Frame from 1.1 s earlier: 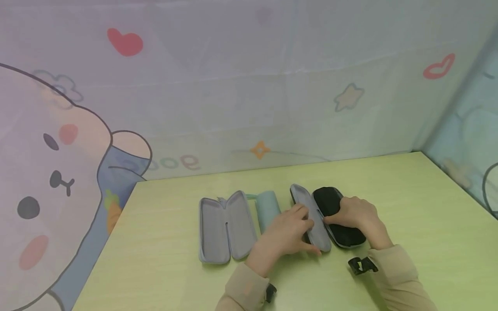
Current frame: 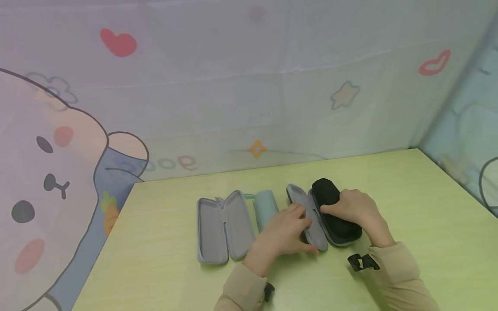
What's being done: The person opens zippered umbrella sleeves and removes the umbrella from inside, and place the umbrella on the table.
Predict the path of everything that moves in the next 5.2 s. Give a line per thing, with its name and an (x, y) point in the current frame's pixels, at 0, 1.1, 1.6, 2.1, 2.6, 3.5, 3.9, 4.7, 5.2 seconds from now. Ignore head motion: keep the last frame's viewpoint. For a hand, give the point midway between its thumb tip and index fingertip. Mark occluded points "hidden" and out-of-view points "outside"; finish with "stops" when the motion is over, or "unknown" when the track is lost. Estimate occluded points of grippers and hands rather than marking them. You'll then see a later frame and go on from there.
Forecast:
black folded umbrella: (336, 211) (341, 202) (347, 199) (355, 198) (363, 198) (371, 205) (371, 207) (370, 211) (370, 213)
right hand: (325, 208) (330, 200) (336, 196) (344, 194) (352, 193) (359, 199) (360, 200) (359, 203) (359, 205)

